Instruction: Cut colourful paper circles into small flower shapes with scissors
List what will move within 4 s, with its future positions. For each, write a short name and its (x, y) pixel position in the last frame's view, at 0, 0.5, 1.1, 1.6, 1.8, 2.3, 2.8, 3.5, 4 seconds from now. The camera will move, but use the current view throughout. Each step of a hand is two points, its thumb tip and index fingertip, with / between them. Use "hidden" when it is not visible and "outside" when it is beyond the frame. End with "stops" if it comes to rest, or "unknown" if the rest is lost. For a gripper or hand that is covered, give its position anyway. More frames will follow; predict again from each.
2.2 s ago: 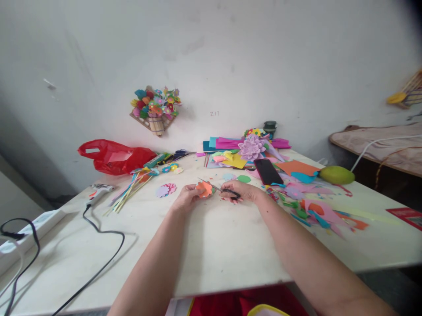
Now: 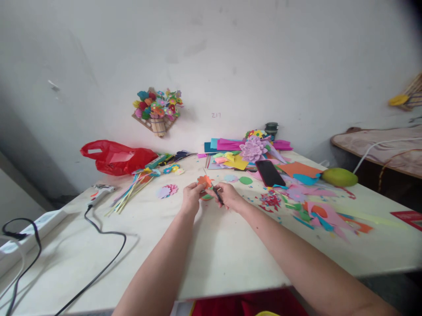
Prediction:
orange paper flower: (204, 183) (210, 186) (215, 192) (206, 186) (203, 184) stops
black-handled scissors: (216, 189) (228, 175) (223, 179) (221, 181) (220, 182) (217, 187) stops
left hand: (207, 183)/(206, 187) (212, 188)/(211, 190) (215, 192)/(215, 193) (209, 185)/(208, 188) (205, 182)/(205, 185) (202, 182)/(201, 183) (203, 182)/(202, 184) stops
right hand: (204, 192)/(211, 191) (220, 178)/(225, 177) (220, 187)/(220, 179) (216, 187)/(218, 182) (215, 185)/(219, 189) (215, 193)/(221, 197) stops

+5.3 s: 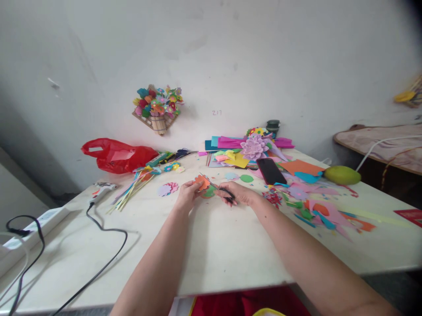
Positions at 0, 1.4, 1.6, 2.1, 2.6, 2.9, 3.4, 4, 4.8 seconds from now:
orange paper flower: (202, 183) (202, 184) (202, 184) (204, 184) (206, 186) (206, 186) (206, 186) (205, 186) (212, 194)
black-handled scissors: (218, 188) (218, 189) (218, 189) (217, 187) (216, 186) (217, 186) (217, 187) (218, 187) (224, 177)
left hand: (204, 182)/(203, 183) (203, 183)/(203, 182) (202, 182)/(202, 182) (204, 183)/(202, 184) (206, 184)/(201, 188) (206, 184)/(201, 188) (205, 184)/(200, 188) (204, 185)/(200, 188) (211, 192)/(208, 193)
right hand: (216, 192)/(220, 197) (217, 194)/(221, 197) (217, 193)/(221, 197) (216, 193)/(221, 195) (214, 193)/(221, 195) (213, 193)/(220, 194) (213, 194)/(221, 194) (212, 195)/(220, 194) (217, 186)/(221, 180)

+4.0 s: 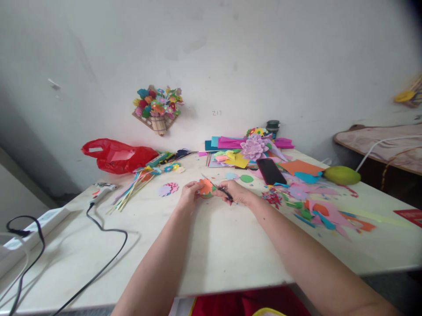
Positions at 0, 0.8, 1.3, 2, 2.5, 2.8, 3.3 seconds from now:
orange paper flower: (205, 186) (211, 194) (212, 193) (201, 183) stops
black-handled scissors: (218, 187) (224, 177) (222, 181) (218, 184) (217, 188) stops
left hand: (204, 185)/(200, 188) (211, 192)/(207, 194) (214, 193)/(213, 194) (203, 184)/(200, 185) stops
right hand: (212, 195)/(220, 194) (217, 186)/(221, 180) (219, 190)/(218, 182) (213, 186)/(218, 193) (212, 192)/(218, 197) stops

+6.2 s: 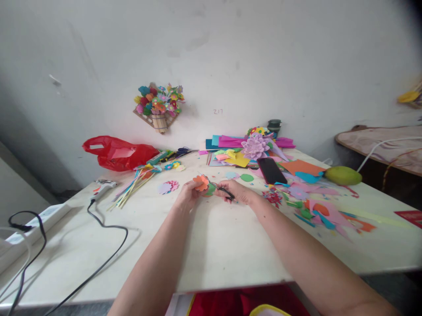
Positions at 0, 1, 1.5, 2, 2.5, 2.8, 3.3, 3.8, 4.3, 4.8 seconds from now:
orange paper flower: (201, 183) (207, 184) (206, 184) (206, 185) (210, 189) (214, 192) (207, 183) (203, 181) stops
black-handled scissors: hidden (217, 185) (216, 185) (217, 186) (225, 178) (223, 179) (221, 180) (220, 184) stops
left hand: (203, 183)/(204, 180) (206, 184)/(206, 183) (206, 184)/(206, 182) (206, 185)/(206, 184) (210, 188)/(207, 190) (215, 193)/(212, 192) (209, 185)/(209, 183) (204, 183)/(202, 182) stops

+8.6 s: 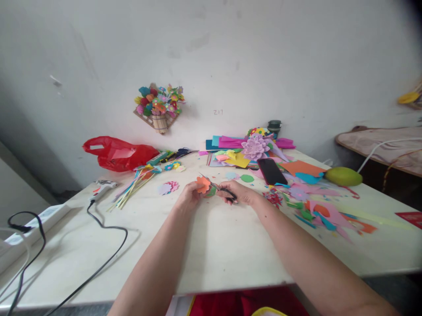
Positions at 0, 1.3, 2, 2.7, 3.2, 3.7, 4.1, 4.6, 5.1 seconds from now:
orange paper flower: (203, 184) (207, 185) (207, 185) (207, 186) (207, 186) (207, 186) (206, 186) (212, 192) (213, 189)
black-handled scissors: (220, 188) (217, 186) (217, 186) (217, 186) (217, 185) (217, 185) (218, 186) (225, 175) (224, 179)
left hand: (204, 186)/(205, 181) (207, 186)/(209, 184) (206, 186)/(207, 184) (207, 186)/(208, 184) (207, 186)/(208, 183) (206, 186)/(207, 183) (206, 187)/(207, 183) (213, 193)/(214, 192) (214, 191)/(214, 190)
right hand: (217, 195)/(219, 196) (212, 191)/(218, 193) (212, 194)/(217, 194) (212, 191)/(218, 194) (213, 192)/(219, 194) (212, 193)/(218, 193) (211, 192)/(218, 192) (219, 183)/(222, 178) (221, 187)/(219, 179)

